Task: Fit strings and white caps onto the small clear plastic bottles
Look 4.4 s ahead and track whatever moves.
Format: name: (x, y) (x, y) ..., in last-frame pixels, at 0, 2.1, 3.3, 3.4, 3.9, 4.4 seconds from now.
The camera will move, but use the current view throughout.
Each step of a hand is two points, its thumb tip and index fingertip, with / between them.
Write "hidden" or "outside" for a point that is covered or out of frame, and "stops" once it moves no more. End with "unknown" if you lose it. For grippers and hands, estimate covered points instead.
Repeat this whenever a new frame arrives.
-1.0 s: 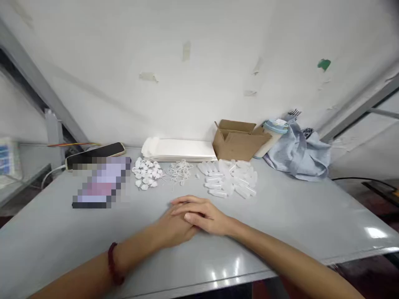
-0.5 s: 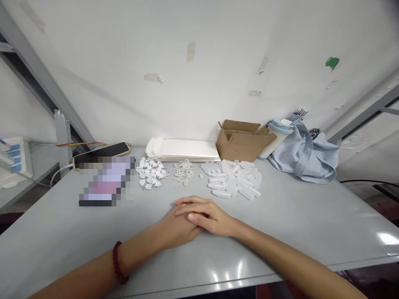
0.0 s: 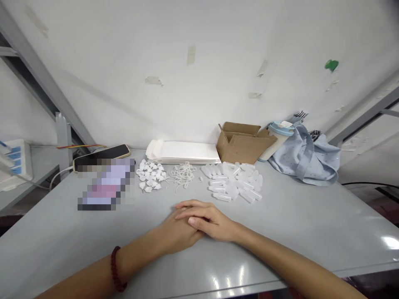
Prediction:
small clear plastic bottle: (222, 197) hidden (198, 201) stops
short white string: hidden hidden (185, 192) (185, 193) (195, 187) (193, 188)
left hand: (204, 224)/(214, 218) (186, 188)/(186, 192) (190, 193)/(192, 191) (191, 195)/(194, 192) (189, 199)/(199, 193) (196, 194)/(197, 198)
right hand: (189, 220)/(174, 219) (224, 188)/(215, 178) (203, 201)/(195, 197) (203, 201)/(195, 196) (204, 201)/(196, 186) (203, 205)/(197, 191)

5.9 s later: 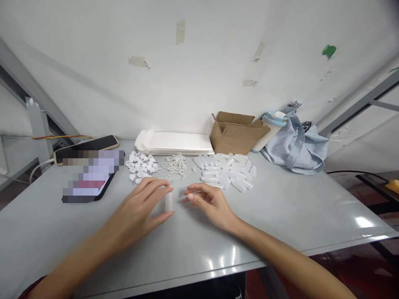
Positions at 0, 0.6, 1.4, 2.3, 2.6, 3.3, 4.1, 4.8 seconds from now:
small clear plastic bottle: (169, 201) (129, 209) (128, 208) (123, 206) stops
small clear plastic bottle: (211, 181) hidden hidden (207, 178) (207, 184) (202, 184) stops
short white string: hidden hidden hidden (182, 167) (181, 184) (196, 179) (191, 177) (202, 179)
left hand: (169, 208)/(174, 192) (130, 218)/(136, 198) (132, 216)/(139, 194) (184, 178)/(183, 184) (188, 183)/(189, 186) (195, 186)/(202, 183) (201, 183)/(203, 185) (200, 192)/(208, 180)
right hand: (189, 195)/(186, 189) (199, 179)/(197, 180) (201, 179)/(198, 182) (208, 186)/(207, 180) (211, 188)/(209, 187) (201, 190)/(197, 178) (196, 197)/(198, 183) (204, 185)/(199, 179)

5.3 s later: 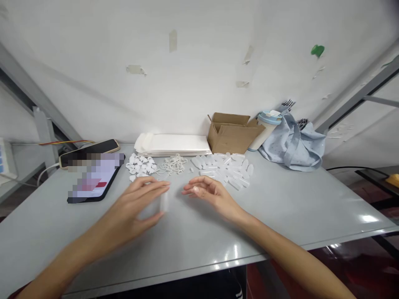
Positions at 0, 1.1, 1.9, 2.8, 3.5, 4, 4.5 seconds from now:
small clear plastic bottle: (164, 202) (123, 206) (135, 202) stops
small clear plastic bottle: hidden hidden hidden (204, 174) (199, 179) (194, 185) (194, 186)
short white string: hidden hidden hidden hidden (163, 166) (164, 165) (156, 157)
left hand: (162, 209)/(171, 188) (128, 214)/(139, 195) (127, 213)/(133, 192) (165, 173)/(164, 173) (169, 165)/(167, 167) (172, 164)/(170, 170) (159, 157)/(161, 165)
right hand: (194, 188)/(190, 184) (201, 172)/(201, 173) (202, 172)/(202, 172) (205, 175)/(200, 171) (200, 182)/(196, 178) (195, 189)/(191, 184) (195, 190)/(190, 185)

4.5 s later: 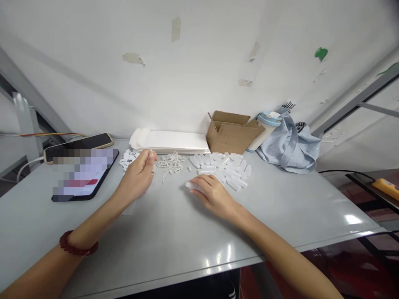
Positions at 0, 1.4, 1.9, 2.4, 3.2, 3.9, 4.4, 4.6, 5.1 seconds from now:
small clear plastic bottle: (192, 186) (184, 190) (187, 185) (190, 187) (185, 193) (139, 203) hidden hidden hidden
short white string: (153, 154) (175, 177) (177, 174) (184, 172) hidden hidden hidden hidden hidden
left hand: (156, 154)/(158, 163) (176, 167)/(178, 173) (178, 170)/(181, 175) (190, 186)/(190, 187) (182, 200)/(187, 183) (137, 213)/(143, 193) (165, 180)/(171, 174) (179, 172)/(185, 172) (181, 174)/(184, 177)
right hand: (193, 189)/(188, 185) (188, 197)/(184, 184) (191, 193)/(183, 178) (191, 193)/(189, 182) (189, 190)/(190, 185) (199, 176)/(197, 179) (201, 174)/(194, 168) (204, 175)/(197, 169) (206, 175)/(196, 174)

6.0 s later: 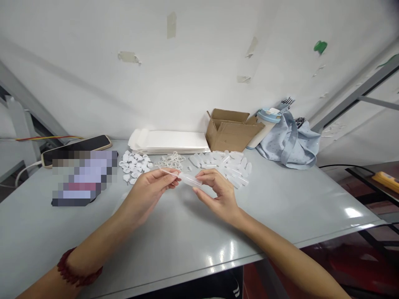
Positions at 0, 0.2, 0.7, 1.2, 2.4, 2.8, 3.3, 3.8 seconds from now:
small clear plastic bottle: (190, 180) (191, 180) (193, 184) (192, 185) (190, 188) (151, 200) (147, 205) (149, 191)
short white string: (171, 173) (173, 173) (179, 175) (175, 176) hidden (154, 182) (153, 182) hidden
left hand: (177, 173)/(178, 175) (178, 174)/(179, 181) (185, 176)/(186, 175) (187, 182)/(188, 176) (185, 192)/(192, 175) (151, 206)/(156, 186) (142, 213)/(153, 193) (159, 183)/(165, 173)
right hand: (197, 188)/(197, 182) (196, 189)/(195, 183) (195, 191)/(193, 185) (193, 193)/(193, 185) (191, 191)/(190, 180) (188, 197)/(187, 188) (190, 193)/(187, 186) (205, 173)/(199, 165)

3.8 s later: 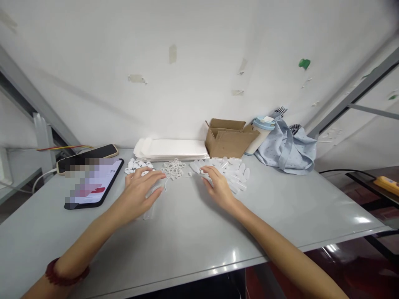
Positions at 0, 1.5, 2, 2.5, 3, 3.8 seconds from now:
small clear plastic bottle: hidden (201, 180) (192, 195) (192, 197) (187, 195) (188, 194)
short white string: (166, 184) (185, 190) (196, 192) (185, 203) (185, 197) (190, 186)
left hand: (162, 188)/(167, 178) (185, 184)/(185, 186) (190, 194)/(187, 207) (191, 195)/(188, 201) (189, 191)/(183, 192) (187, 197)/(189, 193)
right hand: (204, 178)/(199, 170) (201, 181)/(196, 179) (187, 199)/(187, 197) (189, 199)/(184, 195) (181, 204)/(181, 186) (181, 200)/(187, 199)

